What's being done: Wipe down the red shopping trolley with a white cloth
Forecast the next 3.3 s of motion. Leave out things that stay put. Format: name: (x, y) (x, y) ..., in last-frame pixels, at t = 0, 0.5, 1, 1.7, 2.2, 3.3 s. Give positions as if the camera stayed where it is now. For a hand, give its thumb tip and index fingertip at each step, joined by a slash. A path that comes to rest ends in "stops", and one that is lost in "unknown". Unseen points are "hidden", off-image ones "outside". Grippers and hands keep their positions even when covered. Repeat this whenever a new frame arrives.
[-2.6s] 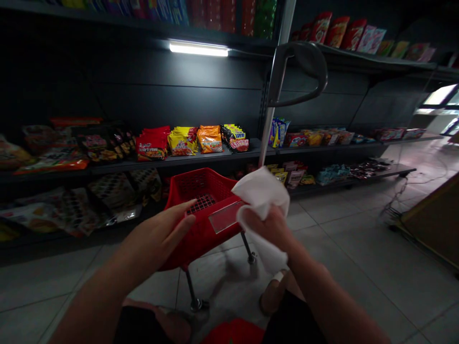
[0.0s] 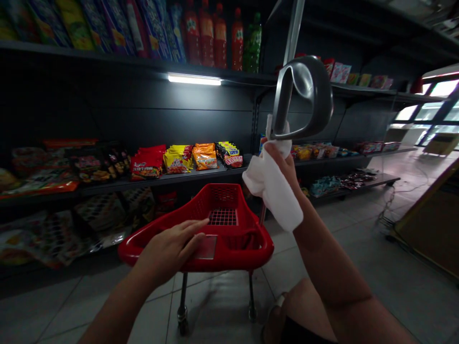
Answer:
red shopping trolley: (215, 229) (210, 235) (220, 232) (223, 226) (229, 218) (222, 218)
white cloth: (271, 183) (251, 240) (263, 229) (268, 225) (233, 251) (227, 248)
left hand: (199, 232)/(206, 223) (178, 229)/(186, 233) (170, 223)/(183, 236) (174, 208)/(180, 228) (179, 209)/(181, 228) (169, 207)/(167, 228)
right hand: (266, 146)/(258, 146) (243, 232)/(241, 231) (258, 218)/(258, 218) (261, 221)/(261, 214) (218, 242)/(219, 232) (210, 238)/(217, 232)

